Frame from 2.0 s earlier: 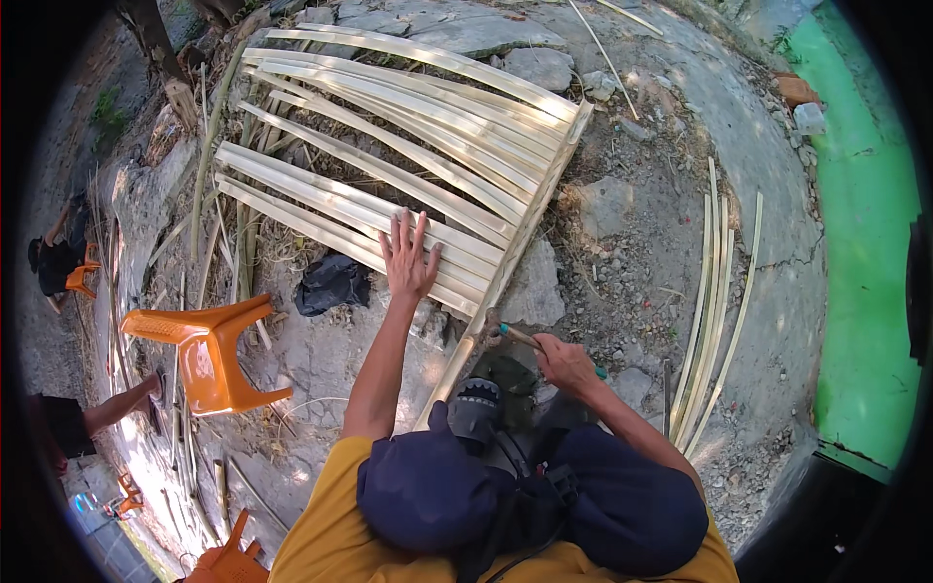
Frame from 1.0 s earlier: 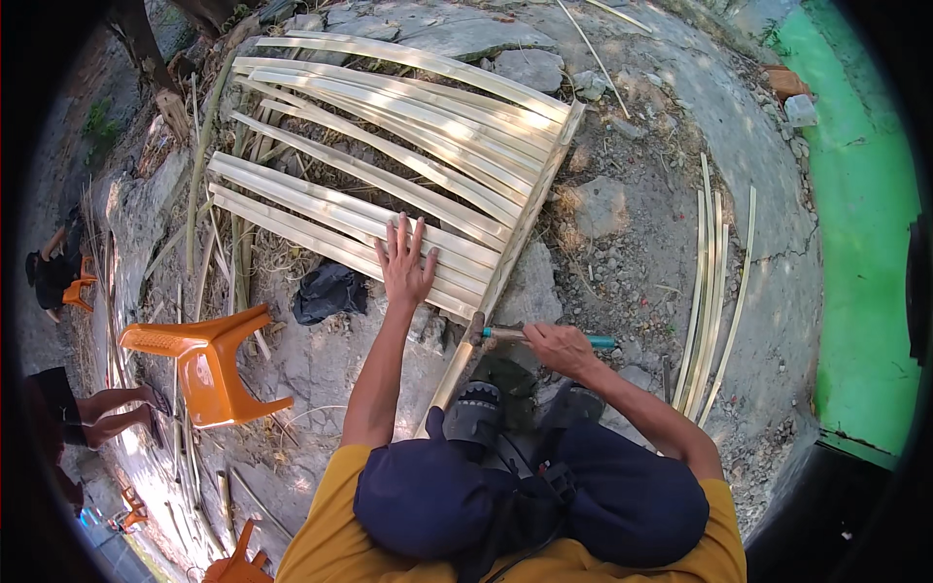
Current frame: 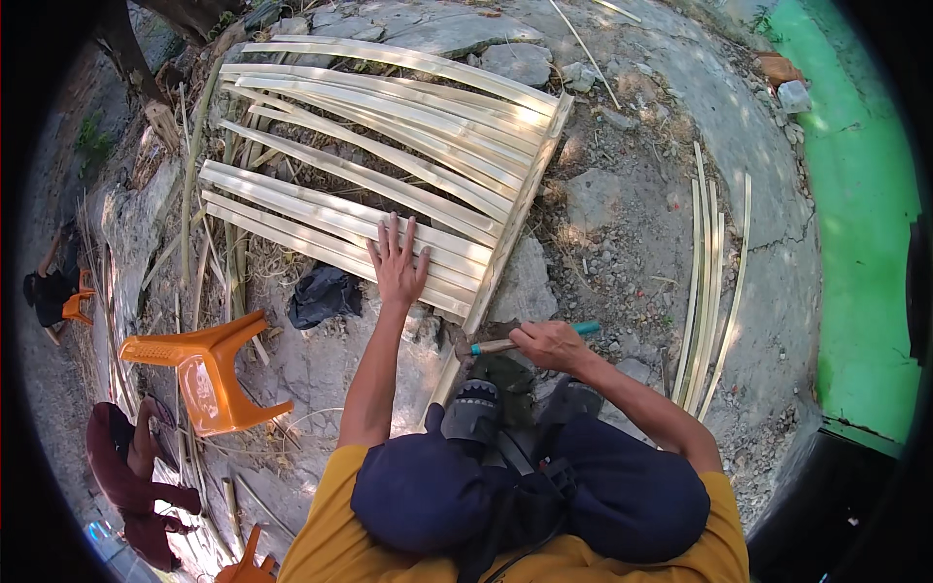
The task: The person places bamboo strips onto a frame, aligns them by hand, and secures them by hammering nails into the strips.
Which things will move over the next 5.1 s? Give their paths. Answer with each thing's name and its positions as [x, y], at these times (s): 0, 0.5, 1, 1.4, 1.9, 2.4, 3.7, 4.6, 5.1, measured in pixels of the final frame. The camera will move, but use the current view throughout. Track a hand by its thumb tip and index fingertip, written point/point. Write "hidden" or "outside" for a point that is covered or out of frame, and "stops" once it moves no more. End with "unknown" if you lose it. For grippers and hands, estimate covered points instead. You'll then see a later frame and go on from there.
hammer with teal grip: [518, 341] [521, 326] [527, 323] [523, 329] [516, 312] [517, 316] [530, 342] [522, 349] [517, 345]

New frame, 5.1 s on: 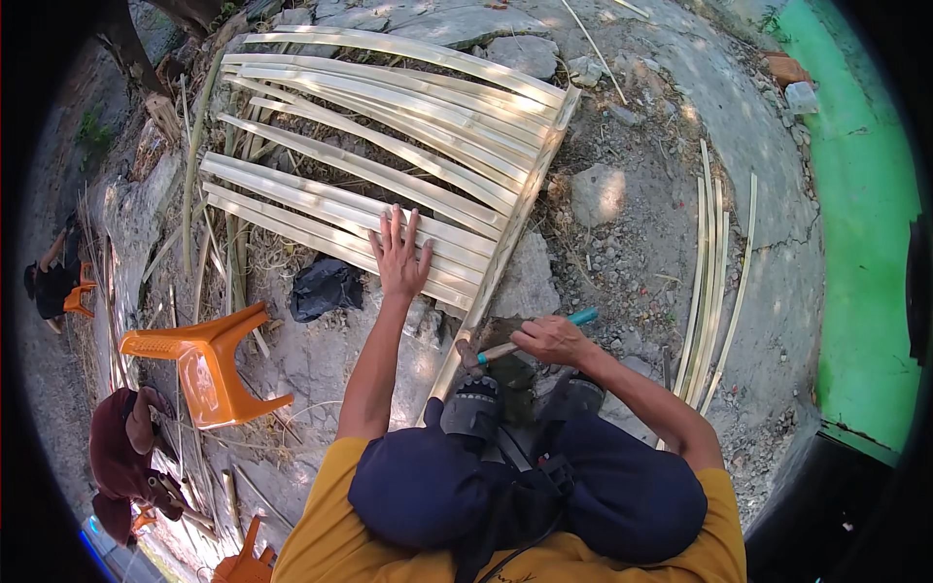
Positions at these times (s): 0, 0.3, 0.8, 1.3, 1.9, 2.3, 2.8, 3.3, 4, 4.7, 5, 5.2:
hammer with teal grip: [519, 343] [523, 342] [525, 331] [530, 318] [523, 322] [514, 324] [522, 321] [538, 307] [614, 418] [621, 396] stops
long bamboo strip: hidden hidden hidden hidden hidden hidden hidden hidden hidden [643, 372] [537, 376] [555, 389]
right hand: [526, 333]/[527, 330] [530, 331]/[532, 329] [533, 329]/[534, 326] [530, 324]/[532, 316] [525, 326]/[534, 319] [517, 329]/[525, 322] [523, 327]/[533, 321] [536, 312]/[546, 308] [612, 413]/[622, 410] [644, 378]/[640, 368] [528, 375]/[523, 358] [555, 390]/[559, 366]

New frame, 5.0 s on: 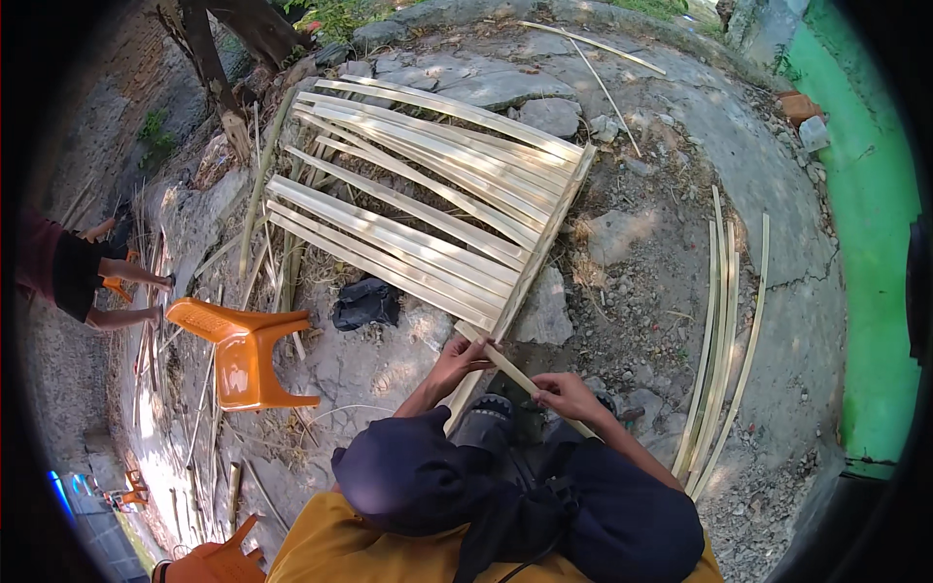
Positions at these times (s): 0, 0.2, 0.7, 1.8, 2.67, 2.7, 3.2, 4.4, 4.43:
long bamboo strip: [545, 396] [562, 412] [645, 443] [592, 385] [539, 364] [539, 365] [443, 320] [406, 302] [410, 300]
left hand: [482, 334]/[494, 335] [469, 334]/[480, 338] [494, 355]/[478, 346] [469, 350]/[470, 358] [419, 294]/[418, 299] [419, 293]/[419, 299] [342, 267]/[345, 273] [483, 357]/[484, 365] [485, 355]/[485, 364]
right hand: [536, 396]/[534, 382] [563, 414]/[568, 393] [660, 451]/[656, 451] [613, 390]/[608, 390] [516, 360]/[509, 344] [515, 360]/[509, 343] [587, 385]/[590, 367] [562, 361]/[559, 362] [560, 359]/[556, 360]

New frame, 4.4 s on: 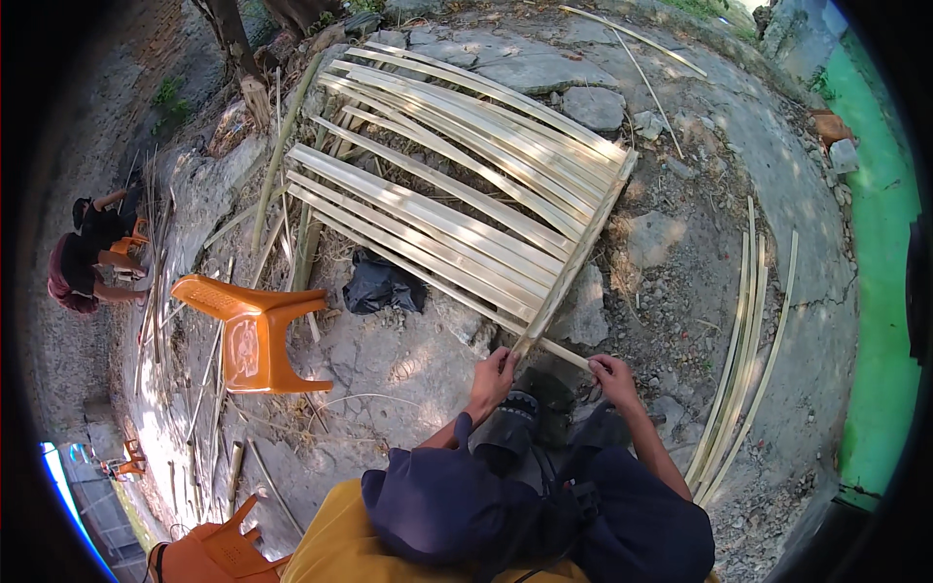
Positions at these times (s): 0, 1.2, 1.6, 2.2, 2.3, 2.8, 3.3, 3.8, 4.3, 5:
long bamboo strip: [437, 286] [440, 285] [427, 269] [437, 287] [436, 285] [448, 299] [449, 295] [417, 267] [416, 268] [426, 255]
left hand: [514, 350]/[513, 359] [466, 293]/[471, 298] [450, 287]/[454, 293] [436, 280]/[440, 286] [434, 280]/[437, 286] [458, 298]/[458, 305] [467, 299]/[468, 308] [418, 266]/[418, 270] [434, 270]/[414, 271] [435, 261]/[431, 258]
right hand: [589, 359]/[584, 360] [568, 340]/[562, 331] [565, 346]/[559, 337] [563, 339]/[557, 330] [561, 338]/[555, 329] [589, 354]/[583, 345] [598, 360]/[592, 349] [561, 342]/[564, 332] [547, 311]/[566, 312] [556, 290]/[573, 295]

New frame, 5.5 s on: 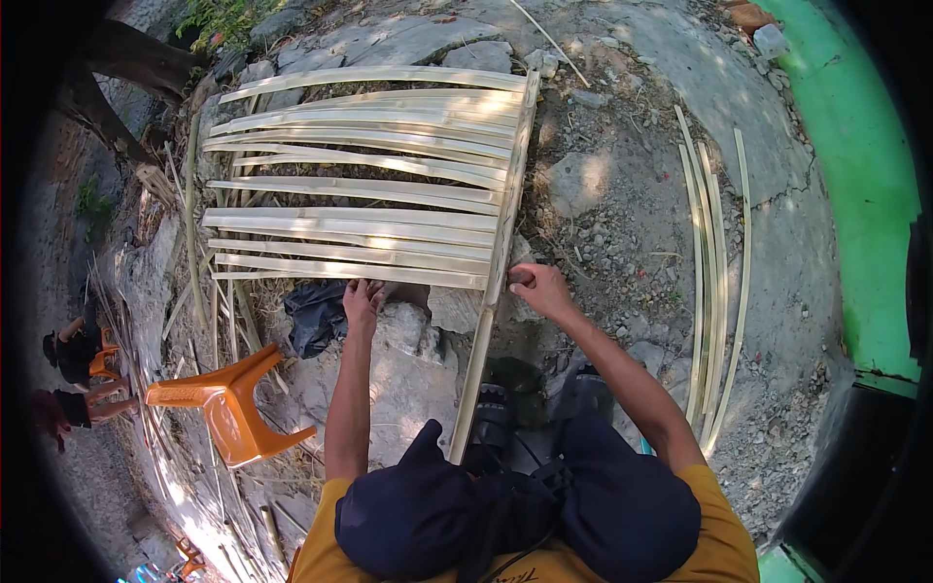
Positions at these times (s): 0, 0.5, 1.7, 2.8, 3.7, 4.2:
left hand: [363, 272]/[363, 270] [363, 279]/[362, 275] [409, 283]/[404, 280] [470, 281]/[476, 282] [462, 291]/[443, 266] unknown
right hand: [514, 284]/[515, 272] [507, 301]/[510, 292] [504, 295]/[504, 289] stops

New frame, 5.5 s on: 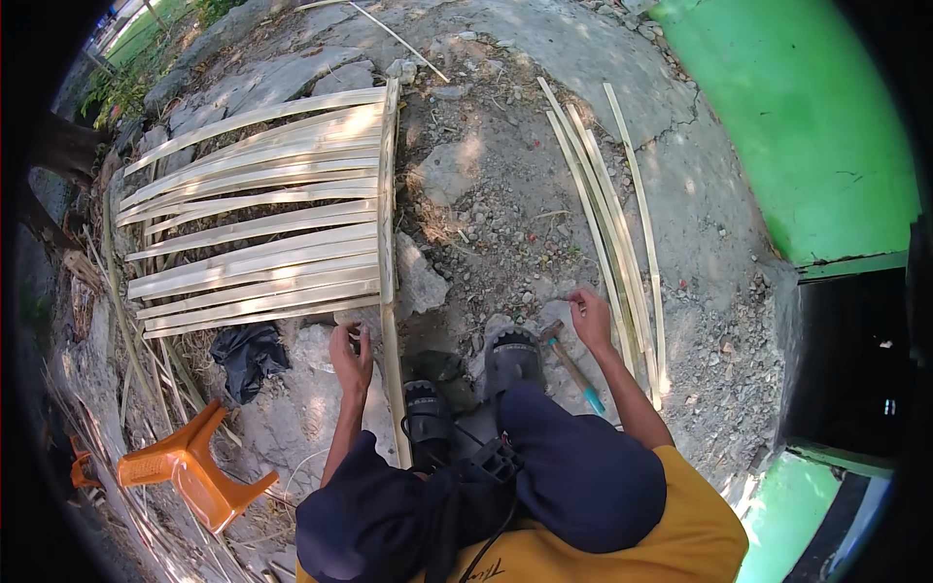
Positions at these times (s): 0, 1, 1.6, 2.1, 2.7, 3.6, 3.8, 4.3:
hammer with teal grip: [571, 366] [563, 349] [560, 346] [560, 345] [559, 346] [537, 307] [483, 289] [432, 304]
small nail: hidden hidden hidden hidden hidden [388, 307] [407, 310] [400, 290]
left hand: [362, 327]/[355, 322] [239, 366]/[235, 362] [253, 359]/[250, 359] [264, 358]/[264, 355] [243, 356]/[243, 353] [385, 309]/[377, 295] [401, 310]/[379, 286] [367, 311]/[359, 307]
right hand: [568, 300]/[565, 295] [562, 358]/[567, 344] [561, 358]/[566, 345] [560, 358]/[566, 344] [560, 358]/[565, 344] [505, 304]/[505, 296] [441, 292]/[442, 281] [400, 292]/[407, 287]

